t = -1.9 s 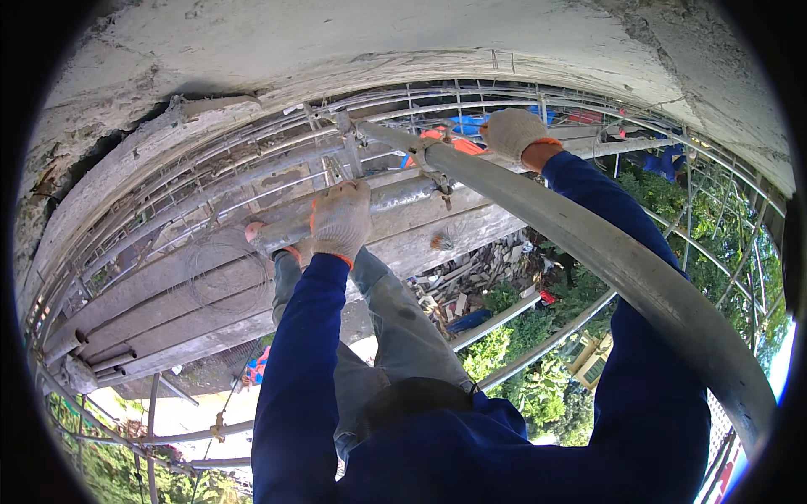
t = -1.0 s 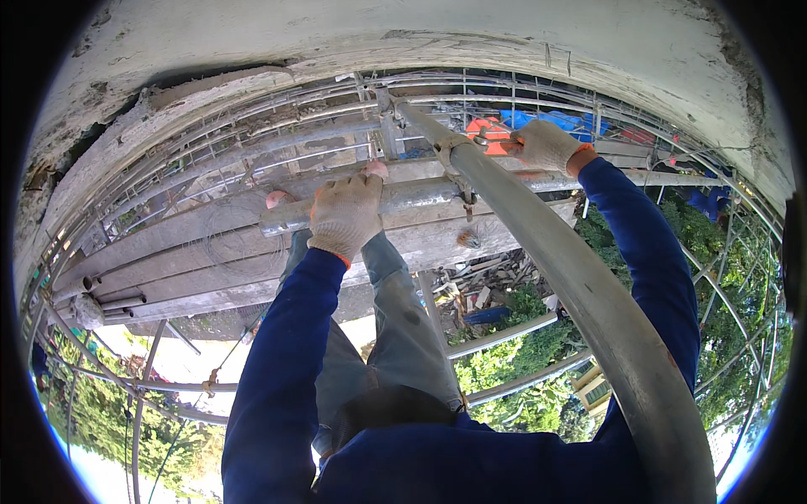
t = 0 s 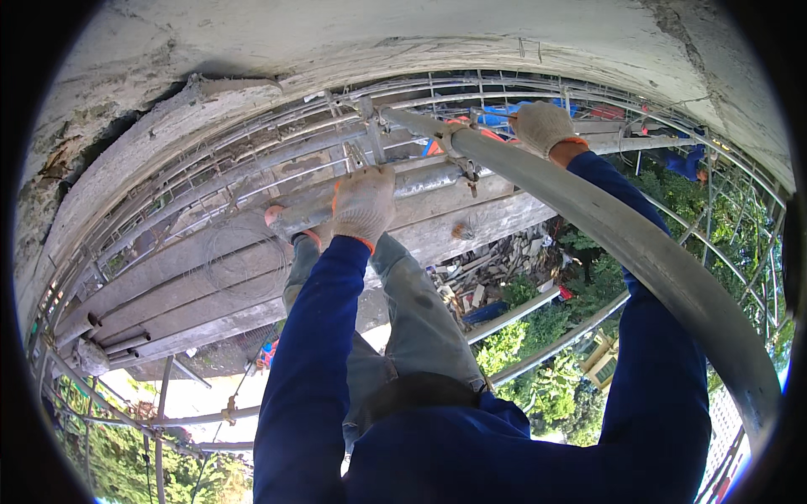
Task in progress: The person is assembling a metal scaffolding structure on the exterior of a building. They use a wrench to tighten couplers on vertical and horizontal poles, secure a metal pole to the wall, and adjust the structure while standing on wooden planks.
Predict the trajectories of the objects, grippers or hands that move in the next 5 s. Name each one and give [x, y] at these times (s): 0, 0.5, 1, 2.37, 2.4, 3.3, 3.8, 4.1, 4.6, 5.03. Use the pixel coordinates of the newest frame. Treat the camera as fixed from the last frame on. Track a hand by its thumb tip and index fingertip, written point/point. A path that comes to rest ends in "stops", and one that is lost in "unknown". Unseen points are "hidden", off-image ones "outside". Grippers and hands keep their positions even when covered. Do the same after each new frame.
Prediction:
steel wrench: [499, 115] hidden hidden [410, 401] [409, 402] hidden hidden [389, 393] [247, 328] [268, 349]
left hand: [385, 198]/[382, 181] [377, 194]/[369, 176] [342, 186]/[335, 166] [307, 152]/[296, 134] [313, 151]/[304, 131] [498, 348]/[505, 335] [489, 353]/[487, 335] [486, 352]/[483, 332] [454, 352]/[463, 342] [373, 413]/[368, 412]
right hand: [514, 116]/[529, 124] [479, 300]/[476, 317] [406, 376]/[393, 384] [405, 405]/[395, 399] [406, 404]/[396, 399] [411, 390]/[405, 390] [410, 385]/[405, 386] [385, 394]/[379, 389] [257, 322]/[261, 309] [274, 350]/[281, 338]

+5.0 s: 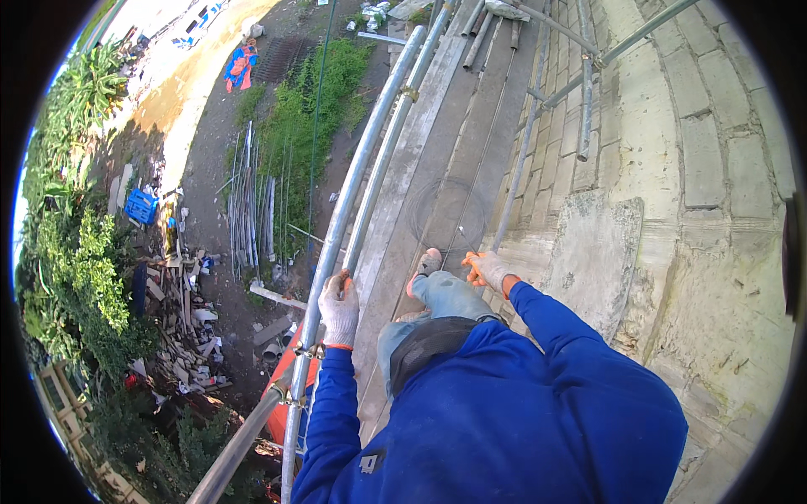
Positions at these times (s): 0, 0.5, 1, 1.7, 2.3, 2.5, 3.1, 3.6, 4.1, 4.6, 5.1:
steel wrench: [469, 248] [499, 256] [473, 215] hidden hidden hidden hidden hidden [430, 97] [442, 98] hidden
brass-coloured scaffold coupler: [410, 93] [410, 93] [406, 93] [407, 95] [407, 96] [406, 102] [401, 102] [397, 101] [396, 100] [391, 97] [388, 93]
left hand: [349, 283]/[346, 272] [408, 132]/[383, 131] [421, 104]/[398, 98] [407, 110]/[400, 115] [405, 111]/[392, 114] [405, 118]/[395, 119] [415, 135]/[411, 143] [419, 118]/[406, 120] [420, 107]/[402, 107] [420, 94]/[405, 93] [415, 95]/[402, 101]
right hand: [470, 257]/[465, 264] [497, 261]/[487, 272] [469, 217]/[462, 226] [400, 126]/[394, 125] [394, 135]/[388, 135] [397, 145]/[388, 145] [409, 171]/[405, 165] [429, 159]/[429, 166] [444, 91]/[438, 90] [446, 99]/[452, 106] [458, 143]/[459, 148]

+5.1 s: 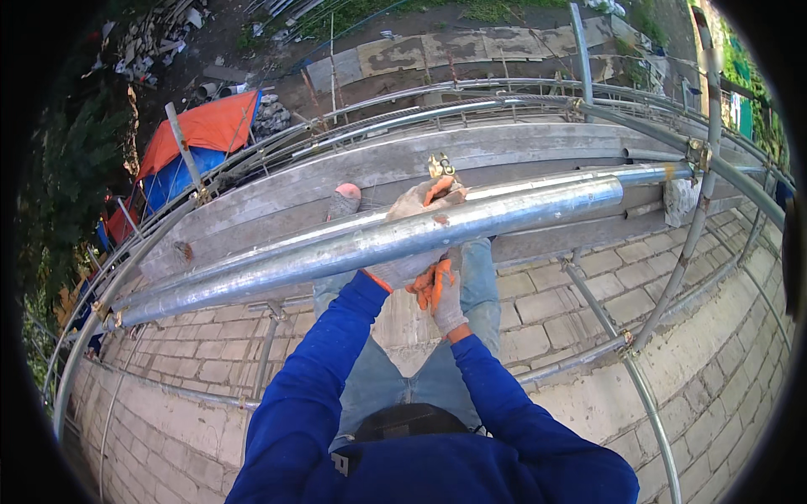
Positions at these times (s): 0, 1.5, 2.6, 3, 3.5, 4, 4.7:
steel wrench: hidden hidden [498, 231] [441, 247] hidden hidden hidden
left hand: [460, 222]/[449, 182] [436, 190]/[437, 169] [446, 184]/[441, 175] [446, 203]/[449, 179] [449, 211]/[449, 182] [455, 187]/[446, 176] [461, 226]/[459, 188]
right hand: [432, 271]/[427, 273] [509, 228]/[512, 221] [499, 243]/[508, 242] [441, 255]/[432, 272] [390, 260]/[389, 255] [414, 258]/[404, 258] [391, 289]/[397, 274]

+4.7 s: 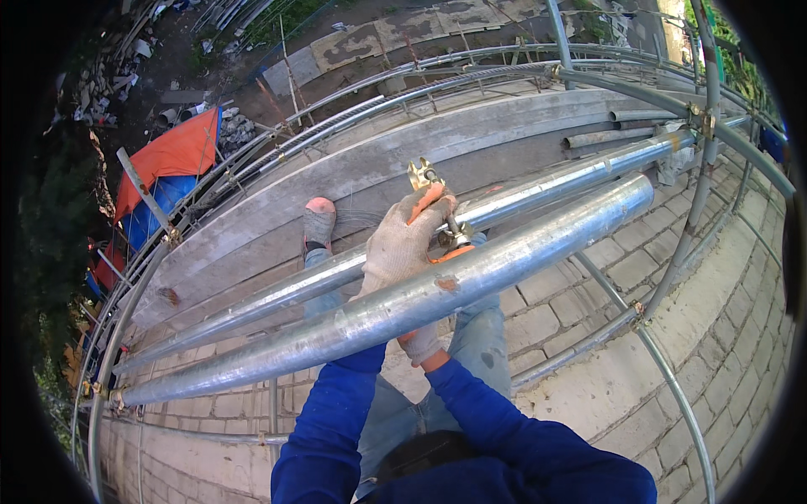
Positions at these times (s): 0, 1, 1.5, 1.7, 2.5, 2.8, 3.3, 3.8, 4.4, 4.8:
steel wrench: hidden hidden [508, 245] [507, 236] [503, 205] [525, 196] [540, 226] [532, 223] [499, 228] [448, 256]
brass-coloured scaffold coupler: [429, 189] [431, 189] [428, 179] [422, 183] [426, 185] [427, 176] [428, 163] [424, 140] [421, 139] [419, 147]
left hand: [459, 246]/[450, 200] [454, 246]/[461, 217] [470, 242]/[470, 205] [469, 227]/[462, 195] [470, 223]/[468, 199] [471, 199]/[470, 173] [448, 186]/[427, 162] [449, 172]/[438, 137] [438, 155]/[402, 138] [414, 159]/[419, 144]
right hand: [388, 311]/[391, 292] [495, 268]/[498, 270] [496, 239]/[493, 223] [549, 206]/[548, 191] [496, 216]/[500, 218] [534, 205]/[540, 206] [546, 249]/[541, 262] [534, 253]/[522, 262] [495, 258]/[486, 262] [444, 287]/[428, 302]

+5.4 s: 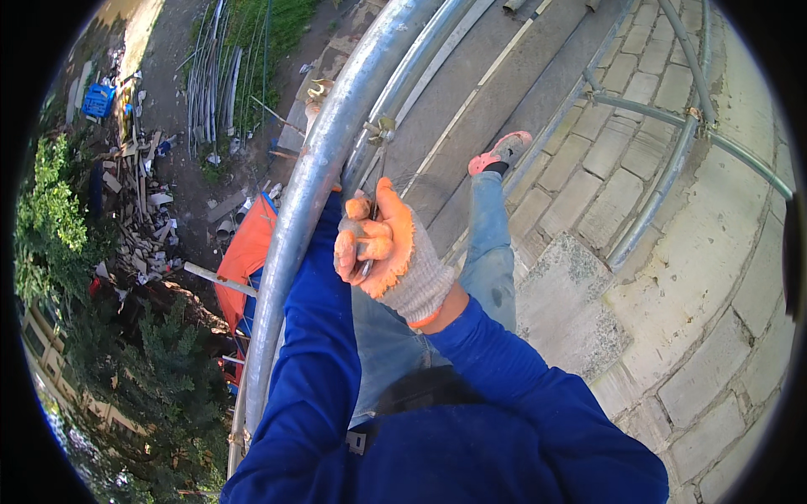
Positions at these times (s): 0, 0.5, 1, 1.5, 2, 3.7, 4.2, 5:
steel wrench: [378, 183] [400, 140] [419, 148] [428, 115] [410, 124] [415, 119] [454, 85] [359, 7]
brass-coloured scaffold coupler: [322, 96] [375, 128] [377, 133] [369, 138] [373, 142] [303, 131] [294, 122] [294, 122]
galvanized steel pole: [300, 208] [300, 208] [300, 208] [300, 208] [300, 208] [300, 208] [300, 208] [288, 284]
left hand: [352, 149]/[345, 133] [354, 137]/[339, 120] [347, 143]/[328, 126] [343, 143]/[323, 126] [342, 140]/[321, 123] [361, 103]/[344, 98] [397, 118]/[386, 111] [383, 110]/[390, 113]
right hand: [394, 179]/[360, 202] [405, 152]/[411, 148] [446, 156]/[458, 147] [419, 142]/[397, 140] [403, 139]/[394, 141] [430, 146]/[413, 135] [456, 97]/[452, 110] [399, 2]/[381, 4]

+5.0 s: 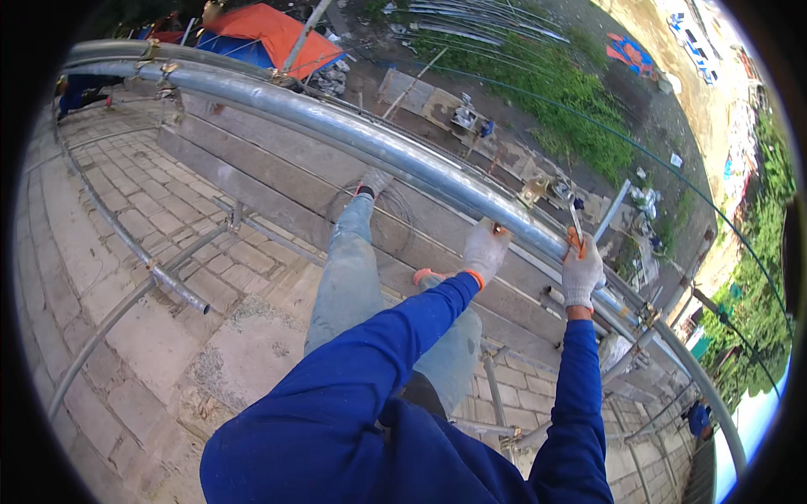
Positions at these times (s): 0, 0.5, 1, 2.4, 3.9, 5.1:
steel wrench: [576, 223] [578, 222] [552, 204] [583, 215] [299, 59] [327, 70]
brass-coloured scaffold coupler: [535, 192] [535, 192] [535, 192] [524, 215] hidden hidden
galvanized steel pole: [372, 141] [354, 152] [357, 133] [436, 173] [221, 71] [230, 71]
left hand: [509, 230]/[503, 231] [505, 246]/[497, 247] [511, 239]/[504, 239] [499, 242]/[486, 243] [416, 174]/[421, 164] [224, 119]/[227, 114]
right hand: [577, 246]/[576, 235] [576, 241]/[572, 244] [558, 218]/[561, 230] [572, 229]/[570, 240] [302, 78]/[311, 78] [325, 86]/[331, 91]

